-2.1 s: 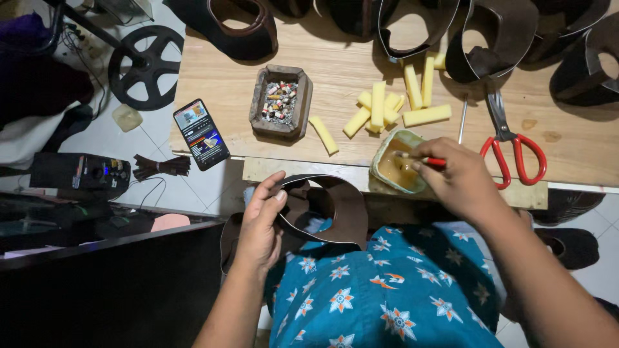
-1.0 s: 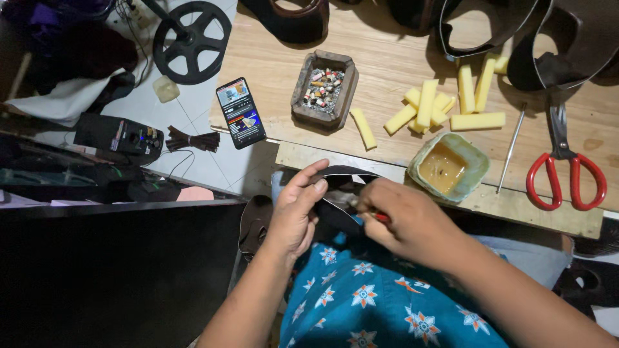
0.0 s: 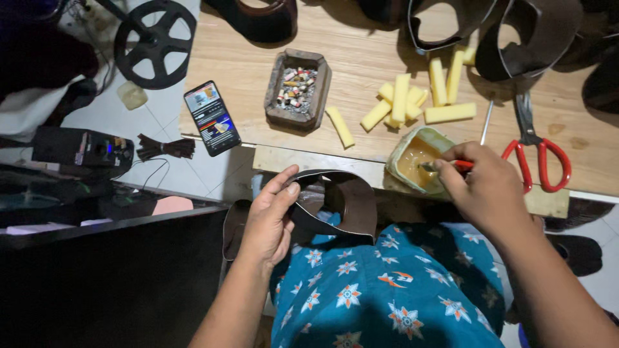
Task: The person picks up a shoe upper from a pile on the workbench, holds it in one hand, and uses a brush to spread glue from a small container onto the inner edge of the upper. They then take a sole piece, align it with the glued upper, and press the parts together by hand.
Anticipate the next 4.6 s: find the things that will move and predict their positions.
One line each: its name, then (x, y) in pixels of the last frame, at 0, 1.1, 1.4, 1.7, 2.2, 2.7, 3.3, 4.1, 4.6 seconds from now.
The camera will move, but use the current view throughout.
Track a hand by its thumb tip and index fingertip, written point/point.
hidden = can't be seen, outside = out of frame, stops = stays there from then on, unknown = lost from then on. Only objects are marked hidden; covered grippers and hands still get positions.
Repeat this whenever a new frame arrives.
red-handled glue brush: (447, 166) (364, 195) (351, 202) (448, 170) (486, 182) (353, 219) (359, 230) (367, 218) (448, 184)
black and brown shoe upper: (334, 206) (322, 201) (322, 204) (325, 199) (333, 204) (330, 200) (339, 202) (333, 202) (331, 207)
left hand: (296, 187)/(300, 167) (289, 180)/(297, 171) (306, 189)/(310, 169) (286, 193)/(290, 160) (284, 200)/(297, 164) (309, 214)/(312, 171) (315, 228)/(323, 176) (313, 218)/(312, 172) (281, 201)/(292, 169)
right hand: (437, 165)/(446, 157) (365, 219)/(367, 204) (350, 217)/(350, 203) (440, 177)/(449, 167) (472, 188)/(476, 179) (355, 232)/(355, 222) (364, 245)/(360, 237) (376, 235)/(379, 221) (440, 192)/(442, 183)

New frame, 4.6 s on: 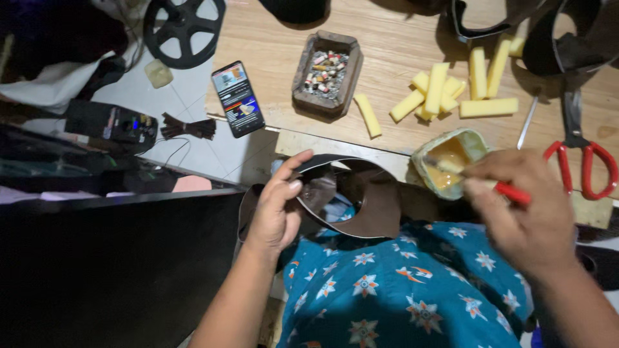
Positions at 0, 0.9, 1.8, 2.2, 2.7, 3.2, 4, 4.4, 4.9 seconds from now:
red-handled glue brush: (479, 180) (386, 206) (475, 177) (464, 187) (352, 177) (305, 212) (327, 202) (437, 159) (476, 171)
black and brown shoe upper: (348, 196) (350, 158) (335, 167) (333, 166) (320, 178) (324, 192) (334, 192) (342, 212) (333, 205)
left hand: (297, 186)/(310, 154) (276, 183)/(286, 147) (300, 194)/(280, 168) (275, 189)/(272, 158) (278, 200)/(276, 162) (287, 206)/(293, 171) (273, 200)/(283, 163) (257, 197)/(282, 173) (263, 193)/(282, 174)
right hand: (469, 187)/(472, 178) (383, 218)/(370, 183) (470, 179)/(473, 169) (481, 194)/(465, 179) (352, 179)/(351, 174) (322, 233)/(318, 220) (339, 193)/(330, 194) (451, 174)/(447, 161) (475, 169)/(483, 162)

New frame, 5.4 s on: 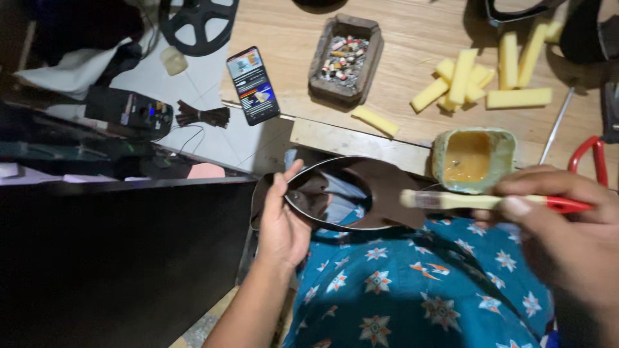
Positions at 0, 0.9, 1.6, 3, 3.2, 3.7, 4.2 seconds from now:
red-handled glue brush: (493, 202) (362, 170) (344, 173) (346, 197) (360, 180) (366, 196) (531, 168)
black and brown shoe upper: (350, 194) (342, 189) (355, 218) (339, 206) (337, 203) stops
left hand: (275, 177)/(300, 163) (276, 186)/(297, 164) (300, 190)/(311, 173) (291, 186)/(306, 165) (275, 179)/(298, 160) (268, 172)/(292, 157) (248, 165)/(287, 154)
right hand: (517, 206)/(509, 190) (378, 165)/(365, 160) (353, 172)/(345, 179) (339, 203)/(338, 189) (364, 196)/(361, 182) (384, 212)/(378, 197) (527, 179)/(546, 166)

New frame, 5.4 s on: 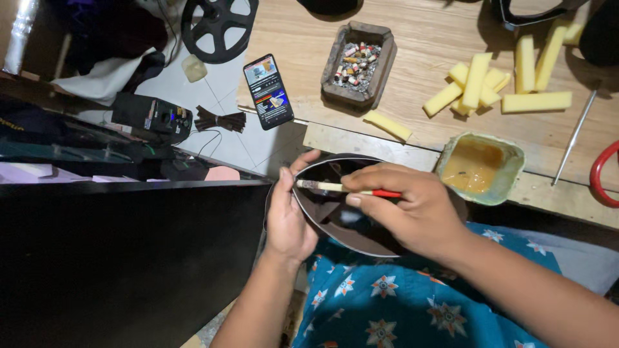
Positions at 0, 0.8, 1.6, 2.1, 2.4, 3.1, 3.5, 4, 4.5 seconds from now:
red-handled glue brush: (346, 189) (353, 208) (357, 209) (365, 205) (358, 223) (368, 207) (363, 200) (376, 194) (355, 242)
black and brown shoe upper: (348, 206) (351, 215) (341, 203) (338, 207) (339, 210) (350, 208) (350, 208) (357, 218) (340, 213)
left hand: (280, 168)/(317, 153) (282, 176)/(313, 157) (310, 206)/(319, 168) (284, 190)/(305, 158) (287, 190)/(308, 159) (285, 183)/(302, 153) (299, 191)/(314, 161) (288, 192)/(309, 164) (315, 202)/(323, 174)
right hand: (357, 204)/(350, 189) (363, 216)/(355, 205) (357, 213)/(351, 210) (376, 218)/(369, 206) (368, 232)/(359, 222) (382, 206)/(369, 198) (373, 198)/(360, 193) (387, 192)/(379, 184) (371, 256)/(364, 250)

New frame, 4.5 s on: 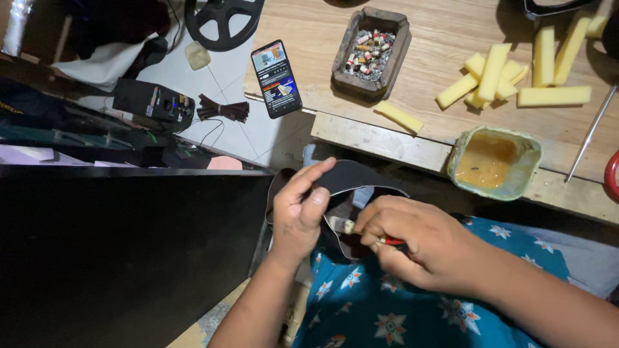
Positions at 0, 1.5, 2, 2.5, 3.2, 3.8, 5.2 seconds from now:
red-handled glue brush: (366, 233) (361, 192) (378, 196) (352, 174) outside hidden outside
black and brown shoe upper: (350, 203) (332, 195) (339, 198) (341, 197) (320, 136) (463, 102) outside
left hand: (325, 191)/(333, 163) (288, 165)/(314, 159) (304, 170)/(316, 163) (306, 172)/(317, 166) (224, 140)/(260, 116) (290, 120)/(372, 101) (329, 174)/(340, 186)
right hand: (382, 247)/(375, 241) (371, 211)/(363, 195) (375, 207)/(373, 196) (362, 200)/(357, 182) (583, 146)/(583, 124) (562, 143)/(569, 112) outside

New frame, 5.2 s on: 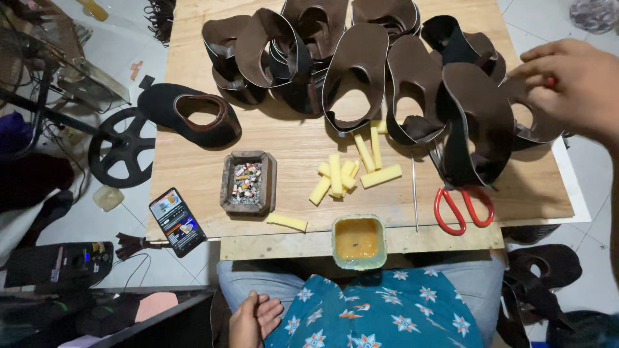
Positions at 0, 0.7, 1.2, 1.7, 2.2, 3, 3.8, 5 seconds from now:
red-handled glue brush: (550, 82) (453, 229) (447, 226) (454, 226) (369, 213) (299, 251) (287, 268) hidden
black and brown shoe upper: (191, 114) (191, 114) (191, 108) (184, 155) (347, 298) (255, 259) (261, 291) (280, 289)
left hand: (255, 283)/(269, 289) (205, 125)/(195, 131) (227, 121)/(221, 116) (217, 170)/(213, 156) (288, 255)/(300, 232) (256, 283)/(232, 238) (243, 277)/(241, 266) (245, 281)/(241, 258)
right hand: (535, 90)/(517, 74) (508, 200)/(467, 218) (457, 213)/(453, 216) (472, 204)/(465, 193) (339, 224)/(336, 208) (275, 264)/(266, 254) (262, 287)/(268, 291) outside

